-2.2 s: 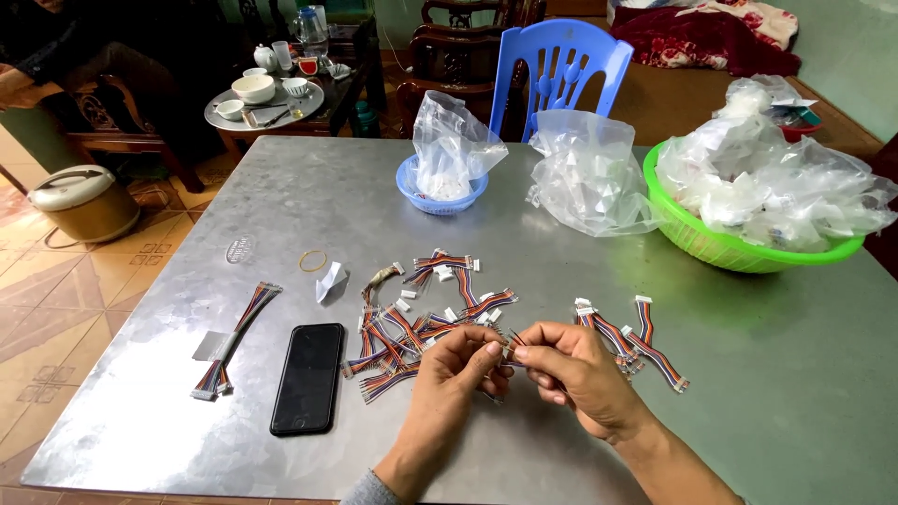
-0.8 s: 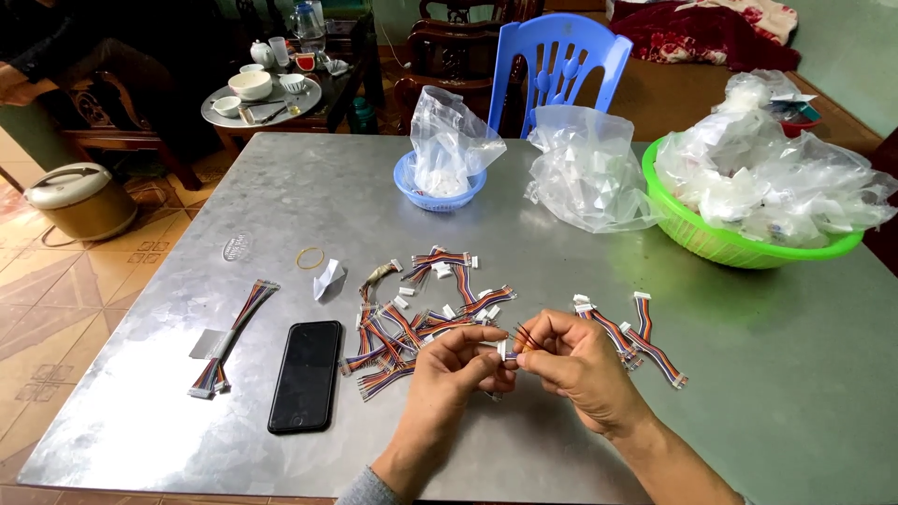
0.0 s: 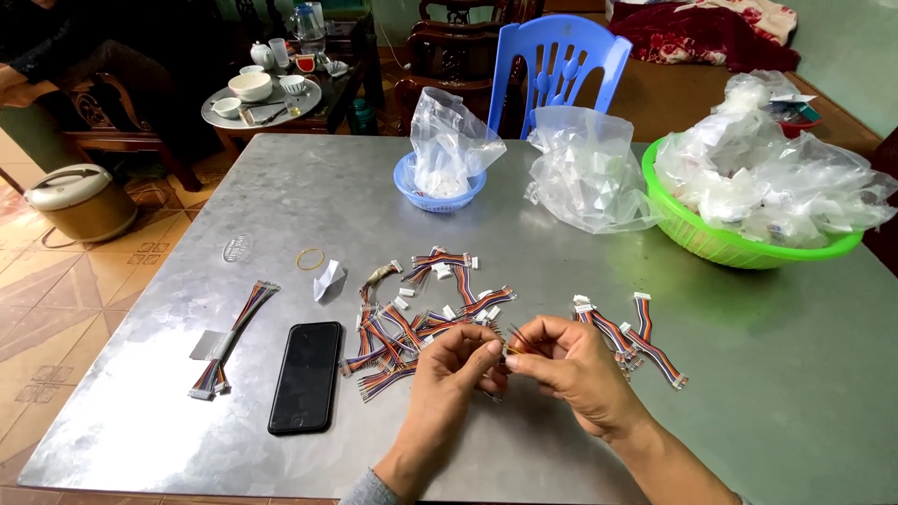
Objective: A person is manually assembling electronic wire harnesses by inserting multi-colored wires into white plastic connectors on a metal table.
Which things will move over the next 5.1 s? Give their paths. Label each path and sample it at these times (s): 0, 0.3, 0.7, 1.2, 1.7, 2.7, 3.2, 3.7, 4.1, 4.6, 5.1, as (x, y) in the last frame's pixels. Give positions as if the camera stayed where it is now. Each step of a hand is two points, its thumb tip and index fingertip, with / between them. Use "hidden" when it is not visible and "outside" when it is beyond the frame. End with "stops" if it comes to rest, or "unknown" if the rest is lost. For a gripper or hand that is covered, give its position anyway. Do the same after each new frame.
right hand: (510, 360)/(519, 358) (523, 354)/(528, 355) (524, 356)/(535, 357) (520, 354)/(532, 359) (513, 356)/(519, 365) (525, 354)/(540, 358) (519, 355)/(535, 363) (513, 356)/(523, 362) (516, 354)/(518, 355) stops

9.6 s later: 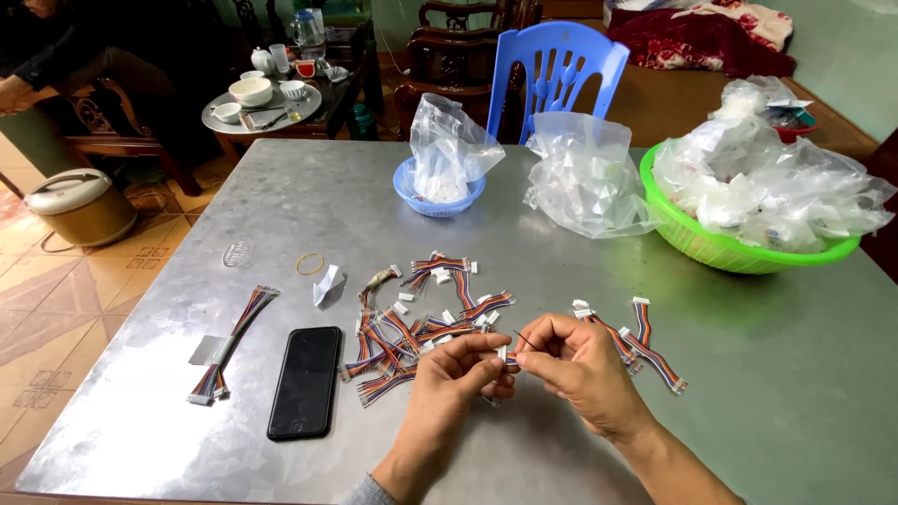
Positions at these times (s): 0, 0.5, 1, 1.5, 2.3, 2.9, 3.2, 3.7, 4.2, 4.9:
multicolored wire harness with white connector: (511, 362) (508, 363) (508, 361) (511, 363) (510, 362) (504, 363) (508, 358) (569, 356) (562, 364) hidden
multicolored ribbon wire: (487, 304) (487, 304) (487, 304) (487, 304) (487, 304) (487, 304) (487, 304) (487, 304) (488, 306) (521, 334)
left hand: (501, 360)/(509, 342) (500, 362)/(508, 347) (503, 352)/(504, 350) (501, 358)/(509, 347) (501, 357)/(509, 347) (495, 358)/(507, 347) (497, 359)/(496, 332) (513, 383)/(498, 392) (512, 383)/(488, 358) (515, 367)/(512, 375)
right hand: (520, 357)/(532, 365) (513, 359)/(518, 363) (514, 359)/(522, 367) (524, 359)/(533, 367) (519, 357)/(529, 366) (506, 361)/(520, 374) (512, 361)/(523, 371) (557, 322)/(562, 327) (511, 308)/(497, 304) (511, 353)/(520, 360)

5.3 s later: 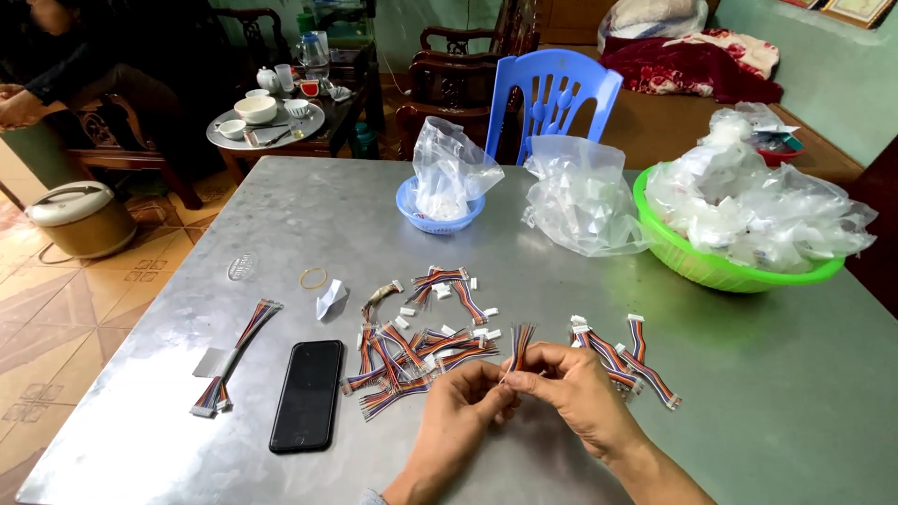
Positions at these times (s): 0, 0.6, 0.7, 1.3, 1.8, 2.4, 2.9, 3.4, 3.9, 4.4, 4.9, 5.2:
multicolored ribbon wire: (518, 358) (522, 368) (525, 372) (521, 362) (538, 354) (523, 359) (508, 340) (546, 366) (537, 354) (532, 363) stops
small white plastic connector: (492, 334) (492, 334) (492, 334) (492, 334) (492, 334) hidden hidden hidden (487, 354) (490, 359) stops
left hand: (516, 384)/(514, 397) (518, 391)/(512, 411) (522, 397)/(519, 412) (507, 374)/(516, 397) (511, 397)/(501, 382) (496, 388)/(473, 354) (501, 391)/(489, 363) (499, 391)/(497, 401) (484, 361)/(493, 346) stops
right hand: (503, 377)/(506, 382) (510, 359)/(515, 380) (519, 353)/(535, 375) (511, 362)/(523, 382) (525, 345)/(521, 355) (516, 357)/(528, 370) (502, 337)/(516, 344) (532, 357)/(527, 363) (519, 360)/(524, 372) (511, 367)/(500, 367) stops

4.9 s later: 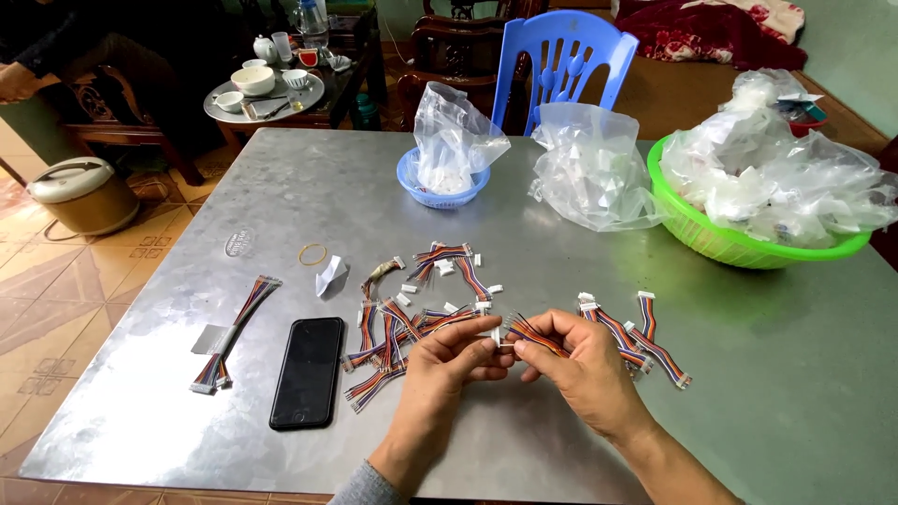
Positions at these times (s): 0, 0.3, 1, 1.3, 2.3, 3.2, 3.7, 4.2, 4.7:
left hand: (493, 341)/(501, 320) (493, 342)/(501, 320) (499, 344)/(499, 335) (500, 342)/(501, 346) (504, 351)/(510, 329) (506, 344)/(508, 346) (503, 353)/(509, 333) stops
right hand: (517, 342)/(508, 344) (512, 342)/(505, 348) (512, 347)/(512, 356) (511, 350)/(515, 351) (518, 352)/(521, 355) (514, 352)/(520, 348) (523, 356)/(538, 358) (520, 354)/(529, 358) (517, 358)/(525, 358)

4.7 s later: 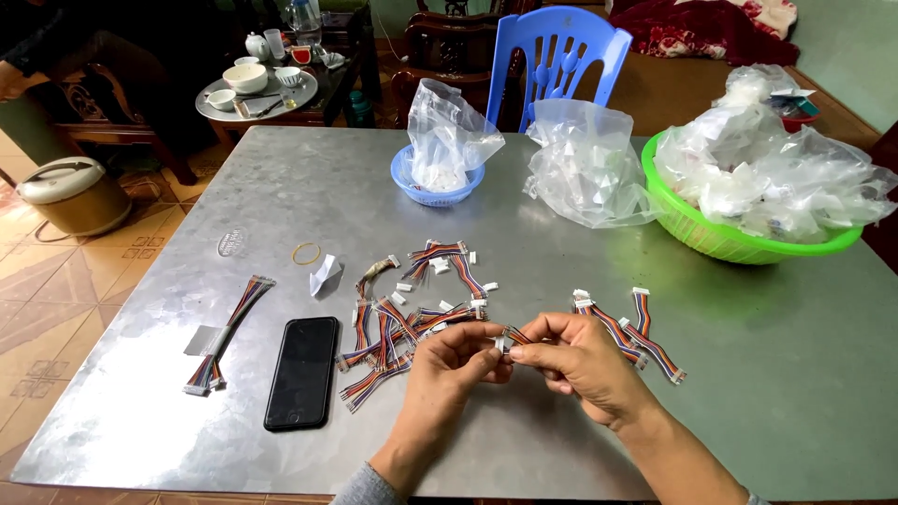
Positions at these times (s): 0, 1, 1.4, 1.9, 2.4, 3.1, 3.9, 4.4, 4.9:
right hand: (511, 354)/(520, 354) (520, 351)/(538, 356) (518, 350)/(536, 356) (510, 352)/(524, 360) (507, 354)/(518, 357) (522, 352)/(536, 354) (513, 351)/(522, 357) (514, 347)/(523, 350) (522, 349)/(540, 357)

